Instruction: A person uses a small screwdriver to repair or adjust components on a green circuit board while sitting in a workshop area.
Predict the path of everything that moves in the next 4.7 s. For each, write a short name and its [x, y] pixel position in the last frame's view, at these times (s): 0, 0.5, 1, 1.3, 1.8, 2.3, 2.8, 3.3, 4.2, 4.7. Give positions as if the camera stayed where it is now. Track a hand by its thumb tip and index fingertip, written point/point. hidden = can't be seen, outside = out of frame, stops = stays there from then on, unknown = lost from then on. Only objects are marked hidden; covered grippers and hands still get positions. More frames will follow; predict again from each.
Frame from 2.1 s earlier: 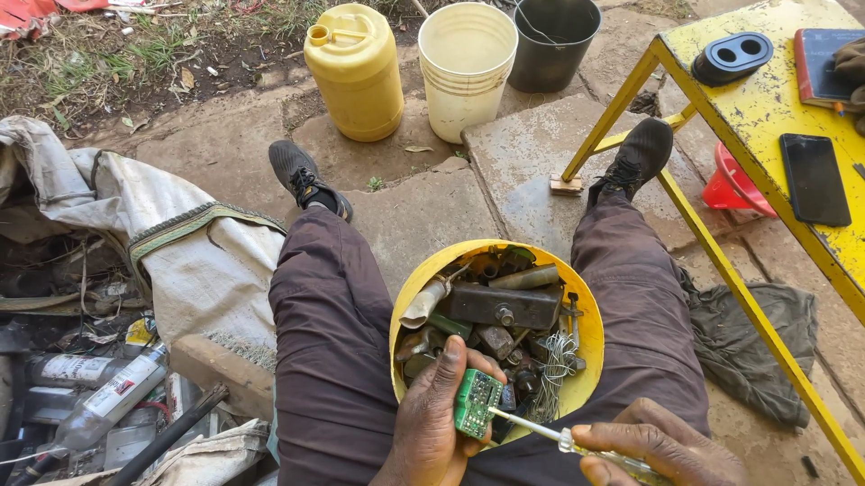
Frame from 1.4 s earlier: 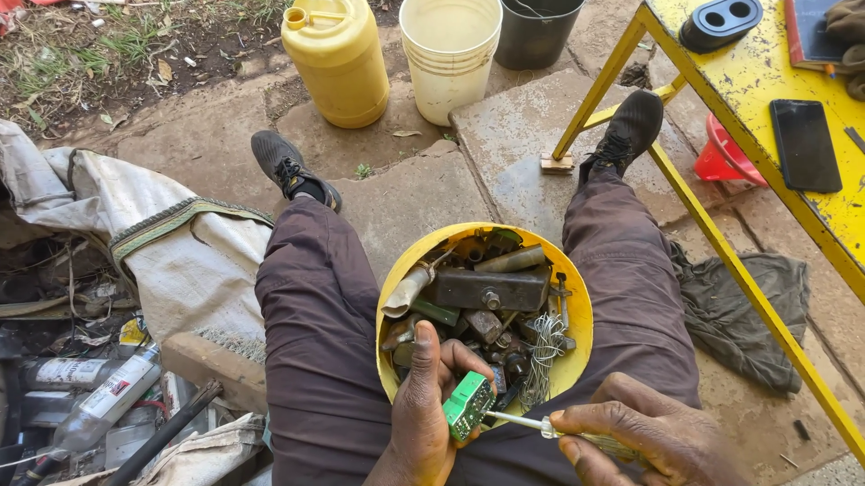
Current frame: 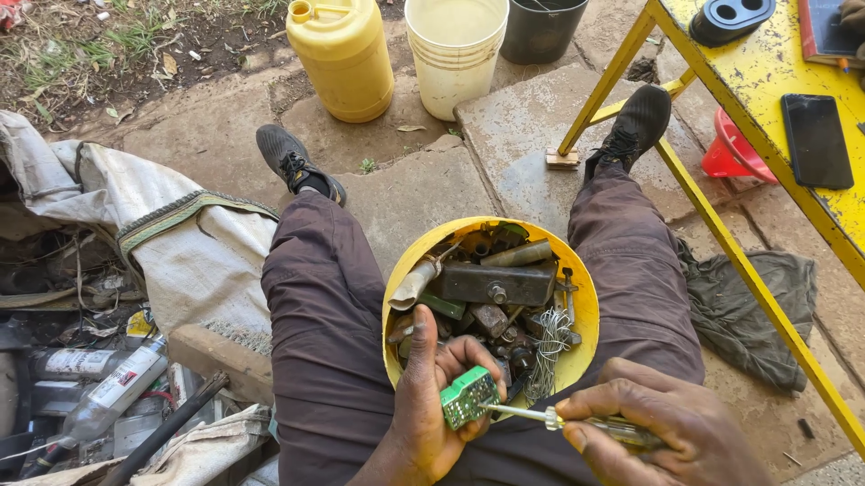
small green circuit board: [469, 398] [463, 390] [465, 389] [466, 390] [465, 391] [465, 386] [466, 389] [466, 398] [467, 420] [468, 444]
clear-handled tester screwdriver: [565, 421] [574, 440] [561, 435] [567, 428] [567, 416] [551, 440] [530, 450] [492, 425] [544, 452] [541, 447]
left hand: [422, 311]/[491, 375] [415, 311]/[478, 361] [415, 310]/[483, 361] [421, 312]/[480, 364] [419, 314]/[476, 365] [427, 319]/[481, 363] [443, 340]/[462, 355] [440, 333]/[483, 368] [439, 322]/[486, 388] [467, 339]/[499, 427]
right hand: [570, 431]/[562, 410] [568, 460]/[585, 415] [582, 466]/[592, 416] [573, 427]/[614, 410] [582, 416]/[609, 407] [559, 450]/[544, 404] [535, 457]/[505, 414] outside/[505, 422] [583, 467]/[502, 447] [547, 457]/[498, 443]

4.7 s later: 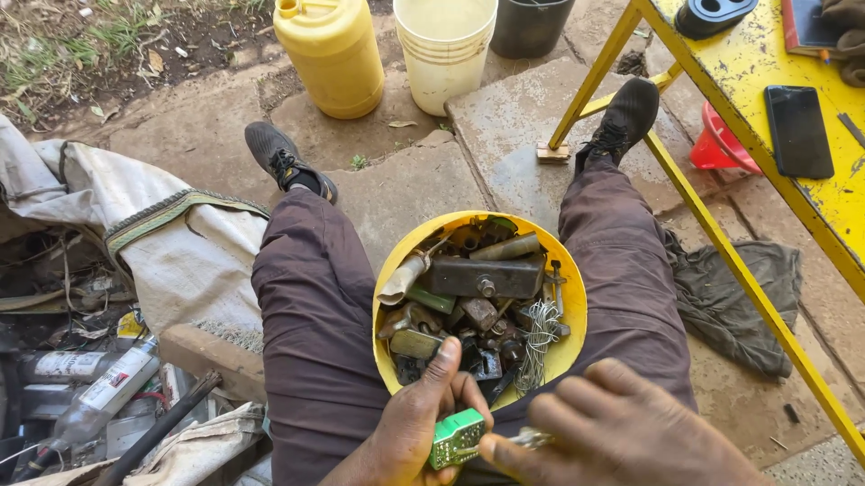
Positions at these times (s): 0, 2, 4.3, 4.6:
small green circuit board: [457, 439] [460, 417] [455, 411] [464, 437]
clear-handled tester screwdriver: [527, 440] [484, 443] hidden [540, 454]
left hand: [455, 335]/[488, 421] [414, 331]/[480, 387] [391, 348]/[472, 377] [430, 336]/[486, 414]
right hand: [533, 449]/[485, 437] [547, 454]/[540, 435] unknown

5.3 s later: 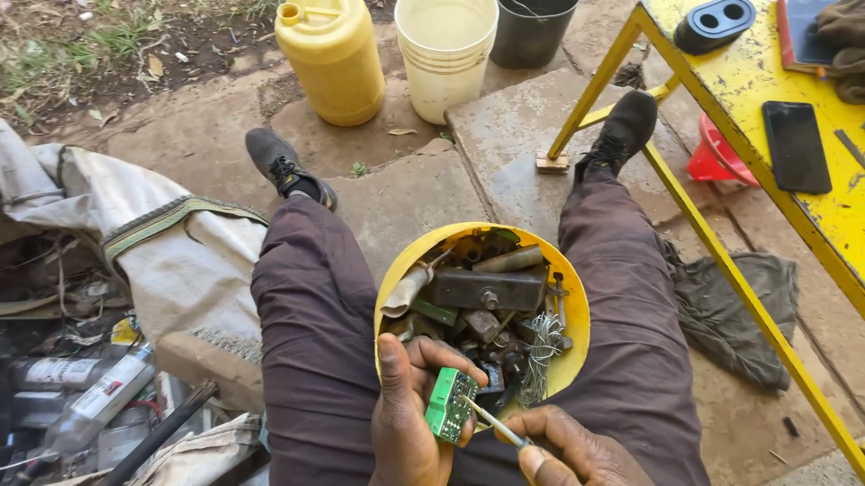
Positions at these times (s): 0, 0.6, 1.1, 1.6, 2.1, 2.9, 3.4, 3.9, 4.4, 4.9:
small green circuit board: [450, 404] [448, 406] [445, 411] [454, 415] [466, 428] [457, 412] [456, 410] [446, 410] [446, 421] [454, 404]
clear-handled tester screwdriver: [520, 441] [521, 459] [513, 465] [535, 443] [534, 450] [517, 470] [523, 463] [504, 451] [511, 439] [517, 456]
left hand: [383, 343]/[460, 376] [388, 358]/[460, 375] [389, 361]/[462, 380] [417, 334]/[472, 391] [428, 341]/[483, 396] [407, 357]/[474, 381] [406, 356]/[469, 380] [386, 357]/[458, 380] [416, 325]/[469, 394] [398, 349]/[469, 374]
right hand: [522, 452]/[500, 440] [529, 466]/[501, 433] [527, 483]/[494, 441] [552, 454]/[496, 412] [558, 477]/[521, 424] [530, 471]/[500, 447] [534, 467]/[504, 444] outside/[504, 429] [543, 455]/[498, 414] [526, 458]/[494, 446]

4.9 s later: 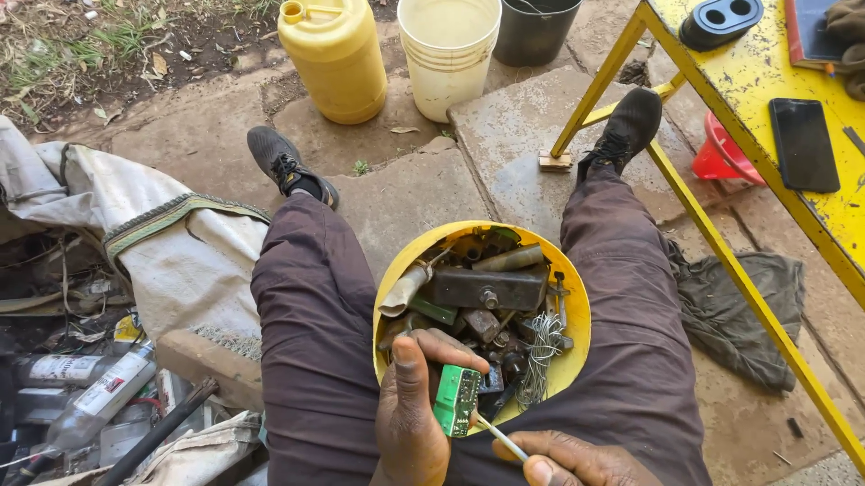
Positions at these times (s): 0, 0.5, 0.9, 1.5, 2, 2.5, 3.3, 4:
small green circuit board: [457, 401] [464, 405] [461, 404] [458, 409] [461, 448] [448, 400] [449, 405] [462, 415]
clear-handled tester screwdriver: [520, 454] [523, 459] [526, 455] [515, 462] [535, 464] [515, 468] [512, 465] [521, 447]
left hand: [400, 345]/[472, 371] [413, 355]/[478, 375] [410, 353]/[474, 373] [411, 366]/[473, 378] [465, 346]/[485, 430] [407, 333]/[463, 374] [406, 359]/[461, 373] [420, 326]/[481, 387]
right hand: [530, 456]/[497, 443] [532, 459]/[501, 441] [535, 460]/[506, 444] [519, 469]/[494, 444] [541, 455]/[496, 430] [526, 474]/[494, 438] [521, 470]/[487, 440] [560, 470]/[522, 422]

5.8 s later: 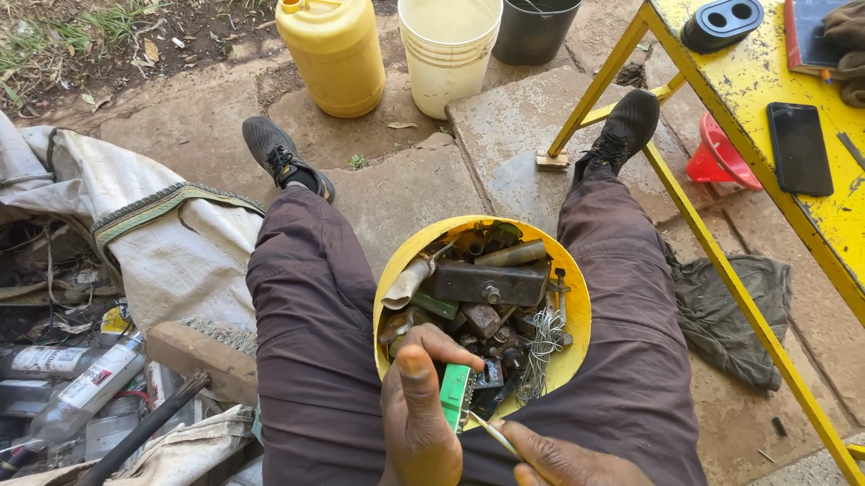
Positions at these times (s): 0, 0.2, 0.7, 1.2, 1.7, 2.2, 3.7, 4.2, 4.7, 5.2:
clear-handled tester screwdriver: [508, 446] [538, 437] [528, 447] [512, 455] [504, 446] [553, 429] [491, 458] [518, 427] [506, 439] [505, 459]
left hand: [404, 355]/[470, 370] [429, 325]/[481, 387] [391, 333]/[469, 371] [394, 351]/[463, 367] [398, 349]/[470, 376] [438, 321]/[487, 382] [430, 336]/[484, 387] [423, 336]/[480, 374] [430, 344]/[478, 380] [432, 334]/[487, 382]
right hand: [527, 474]/[503, 415] [553, 445]/[502, 411] [534, 460]/[510, 451] [519, 457]/[489, 467] [517, 468]/[495, 433] [542, 447]/[523, 414] [456, 449]/[473, 429] [479, 420]/[483, 423] [494, 432]/[487, 427] [490, 426]/[480, 426]

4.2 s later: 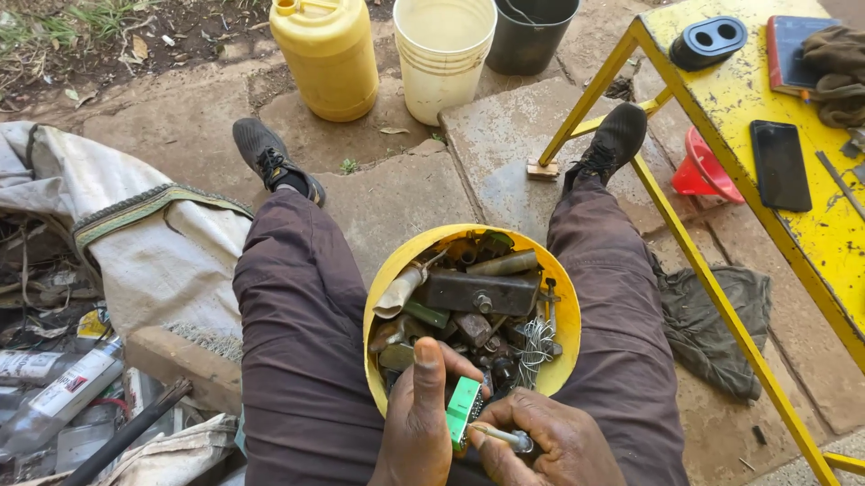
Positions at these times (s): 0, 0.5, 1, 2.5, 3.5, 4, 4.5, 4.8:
small green circuit board: [464, 410] [463, 413] [465, 418] [449, 411] [461, 410] [473, 414] [478, 407] [484, 403]
clear-handled tester screwdriver: [514, 440] [501, 452] [500, 474] [634, 376] outside hidden hidden hidden
thin yellow-handled screwdriver: hidden hidden hidden outside outside [629, 380] [568, 437] [556, 426]
left hand: [420, 347]/[476, 385] [427, 355]/[473, 392] [429, 344]/[482, 394] [409, 335]/[466, 390] [422, 330]/[482, 385] [413, 323]/[484, 380] [456, 339]/[511, 375] [470, 354]/[513, 374]
right hand: [475, 433]/[478, 436] [489, 445]/[482, 440] [486, 440]/[476, 439] [594, 352]/[590, 355] outside [634, 390]/[615, 375] [553, 451]/[539, 419] [548, 438]/[539, 410]

